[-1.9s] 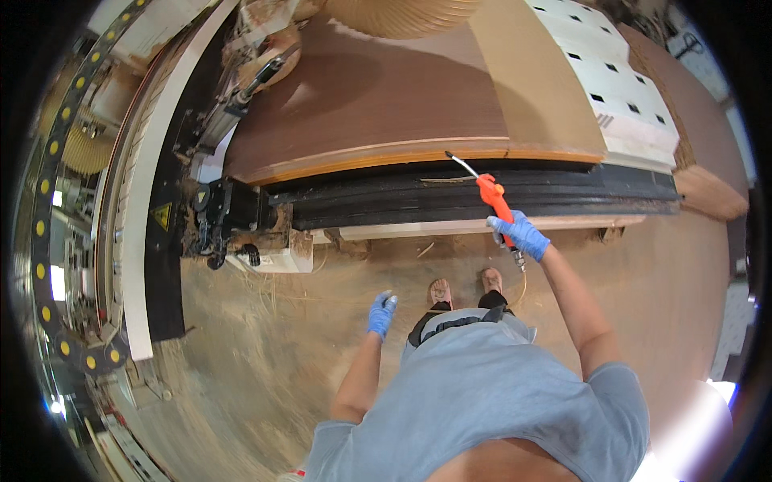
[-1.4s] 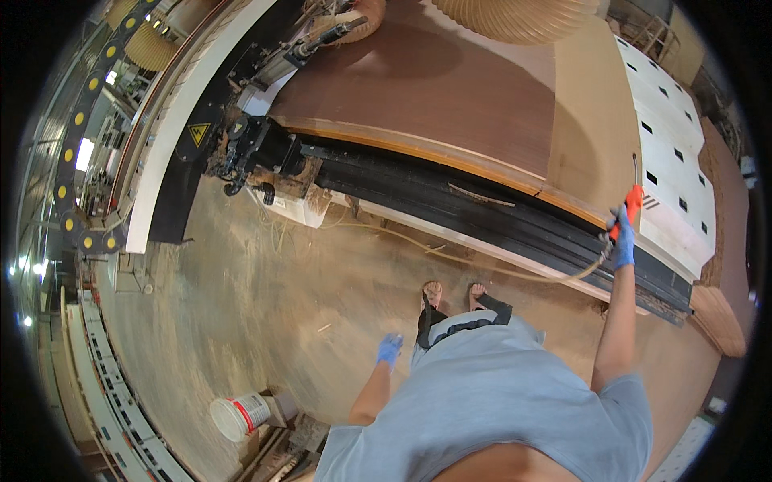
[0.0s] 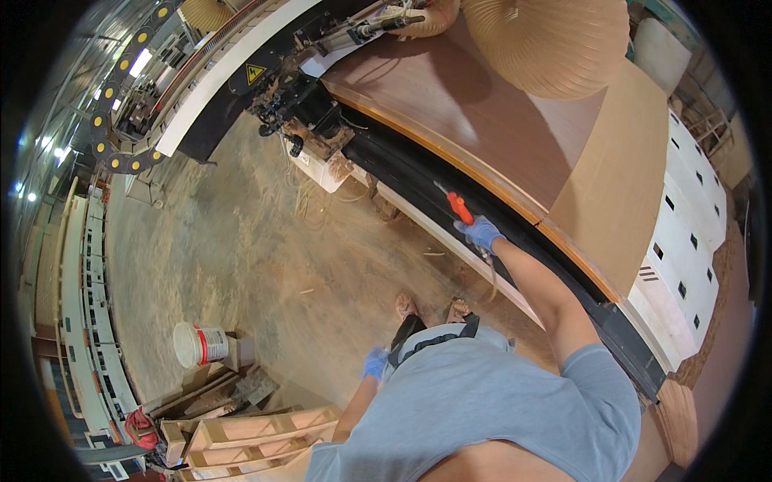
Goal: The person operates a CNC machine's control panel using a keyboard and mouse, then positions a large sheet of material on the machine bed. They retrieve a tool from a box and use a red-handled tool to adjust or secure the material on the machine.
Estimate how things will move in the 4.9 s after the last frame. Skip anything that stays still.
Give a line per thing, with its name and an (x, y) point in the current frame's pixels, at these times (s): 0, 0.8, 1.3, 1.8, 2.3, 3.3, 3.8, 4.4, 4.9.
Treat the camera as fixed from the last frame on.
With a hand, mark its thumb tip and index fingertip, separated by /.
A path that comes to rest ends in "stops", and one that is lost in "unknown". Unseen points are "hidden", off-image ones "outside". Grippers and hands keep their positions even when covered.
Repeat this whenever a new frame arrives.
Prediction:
red-handled air blow gun with hose: (460, 207) (498, 181) (585, 241) (474, 245) (420, 155) (287, 160) (270, 145) (253, 146) (240, 130)
left hand: (386, 346)/(384, 345) (345, 340)/(344, 336) (332, 335)/(332, 331) (332, 328)/(332, 326) (327, 322)/(328, 322) (282, 359)/(285, 361) (257, 321)/(259, 321) (237, 312)/(240, 315) (205, 275)/(207, 276)
right hand: (454, 224)/(468, 235) (485, 189)/(488, 207) (567, 235)/(560, 247) (454, 259)/(462, 266) (408, 171)/(417, 180) (281, 171)/(289, 177) (263, 152)/(269, 157) (249, 151)/(258, 153) (234, 137)/(241, 145)

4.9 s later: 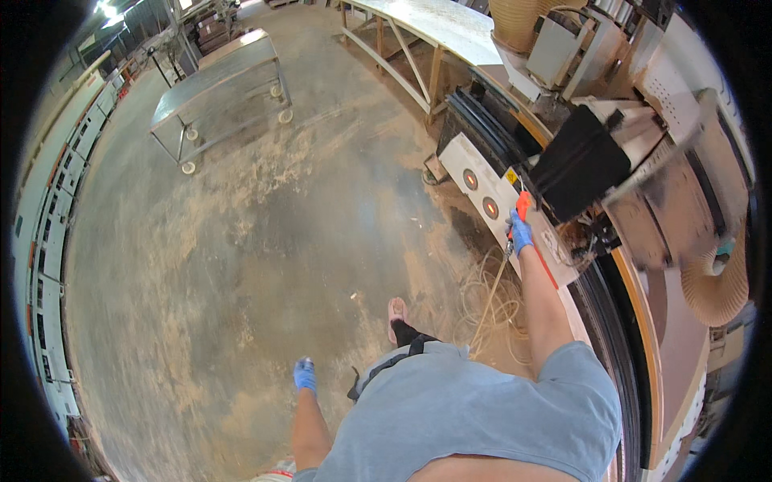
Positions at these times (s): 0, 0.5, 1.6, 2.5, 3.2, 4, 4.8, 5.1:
red-handled air blow gun with hose: (522, 206) (488, 165) (483, 110) (456, 98) (469, 68) (475, 76) (429, 51) (438, 66)
left hand: (308, 361)/(307, 361) (331, 320)/(330, 322) (296, 202)/(296, 205) (304, 135)/(304, 141) (349, 102)/(348, 107) (359, 82)/(357, 86) (341, 89)/(339, 94) (346, 85)/(344, 90)
right hand: (507, 206)/(502, 220) (479, 169)/(475, 180) (469, 105)/(461, 117) (447, 93)/(443, 101) (461, 64)/(456, 72) (467, 72)/(464, 79) (419, 48)/(420, 58) (429, 61)/(432, 70)

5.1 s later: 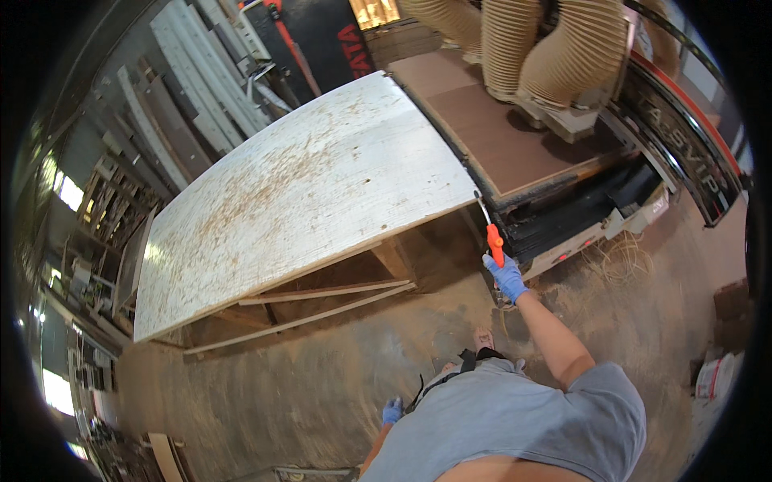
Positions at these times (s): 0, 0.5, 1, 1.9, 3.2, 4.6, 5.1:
red-handled air blow gun with hose: (495, 243) (555, 235) (596, 230) (584, 260) (556, 308) (546, 300) (545, 296)
left hand: (400, 396)/(399, 399) (405, 392)/(404, 395) (421, 376)/(422, 377) (444, 353)/(442, 355) (474, 193)/(468, 175) (486, 216)/(491, 202) (483, 208)/(484, 190)
right hand: (483, 257)/(488, 257) (546, 243)/(547, 253) (584, 237)/(582, 249) (574, 270)/(574, 270) (543, 316)/(550, 317) (533, 304)/(542, 304) (533, 301)/(541, 303)

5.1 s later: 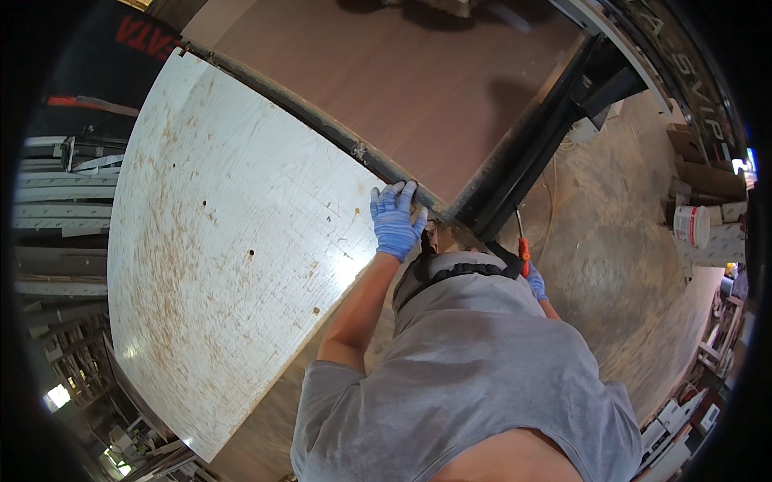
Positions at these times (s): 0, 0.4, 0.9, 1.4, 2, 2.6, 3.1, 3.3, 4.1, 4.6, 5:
red-handled air blow gun with hose: (523, 254) (522, 252) (521, 259) (566, 250) (632, 267) (624, 193) (632, 181) (631, 211) (671, 134) (682, 74) (691, 72)
left hand: (423, 211)/(415, 186) (428, 214)/(421, 189) (405, 197)/(393, 169) (477, 264)/(486, 241) (571, 282)/(578, 266) (587, 231)/(587, 214) (588, 230)/(583, 216) (604, 231)/(599, 217) (633, 193)/(629, 182) (633, 179)/(626, 170) (627, 199)/(619, 194)
right hand: (513, 269)/(520, 261) (511, 268)/(518, 259) (511, 272)/(520, 265) (560, 258)/(561, 252) (634, 282)/(636, 273) (638, 214)/(635, 211) (647, 206)/(646, 210) (656, 232)/(653, 231) (694, 153)/(688, 153) (695, 85)/(691, 94) (700, 80)/(697, 89)

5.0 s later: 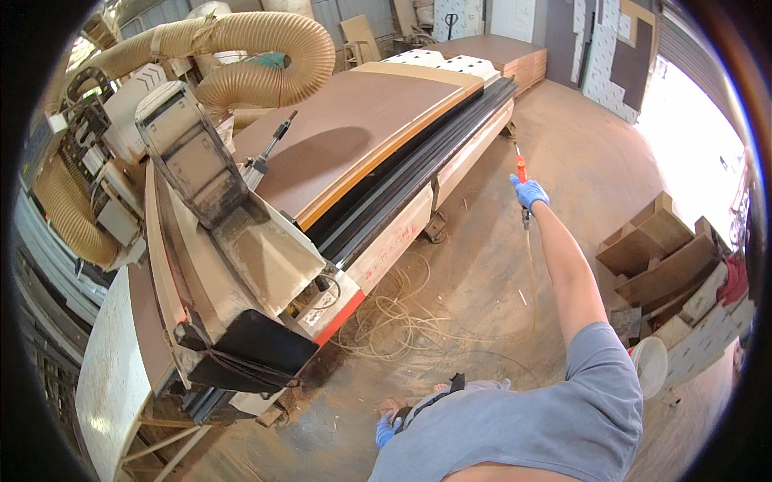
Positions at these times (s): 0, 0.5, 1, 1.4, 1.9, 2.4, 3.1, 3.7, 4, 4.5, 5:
red-handled air blow gun with hose: (521, 170) (541, 159) (521, 142) (469, 160) (415, 229) (394, 379) (315, 430) (273, 460) (273, 460) hidden hidden
left hand: (398, 417)/(388, 411) (398, 422)/(388, 420) (399, 422)/(390, 420) (402, 419)/(395, 419) (364, 410)/(347, 411) (286, 384)/(274, 390) (322, 406)/(318, 409) outside outside outside outside
right hand: (511, 175)/(522, 194) (528, 164)/(536, 184) (505, 151)/(515, 171) (453, 176)/(467, 189) (409, 247)/(419, 243) (407, 358)/(385, 340) (336, 401)/(320, 380) (381, 403)/(383, 382) (391, 428)/(394, 419) (318, 434)/(322, 433) outside

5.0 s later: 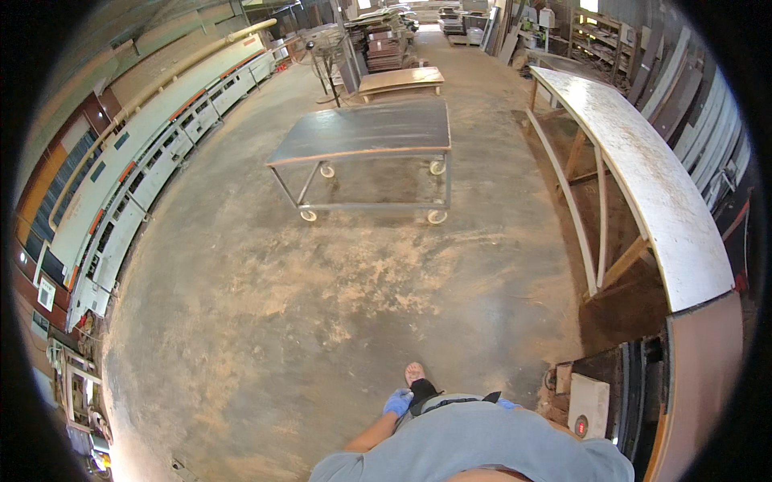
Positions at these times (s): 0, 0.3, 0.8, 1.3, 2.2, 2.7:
left hand: (413, 392)/(409, 391) (385, 360)/(383, 360) (399, 354)/(401, 354) (418, 311)/(420, 311) (318, 311)/(322, 318) (300, 333)/(308, 341)
right hand: (490, 404)/(491, 400) (456, 376)/(460, 375) (441, 333)/(445, 336) (465, 281)/(468, 283) (377, 270)/(381, 269) (321, 257)/(324, 256)

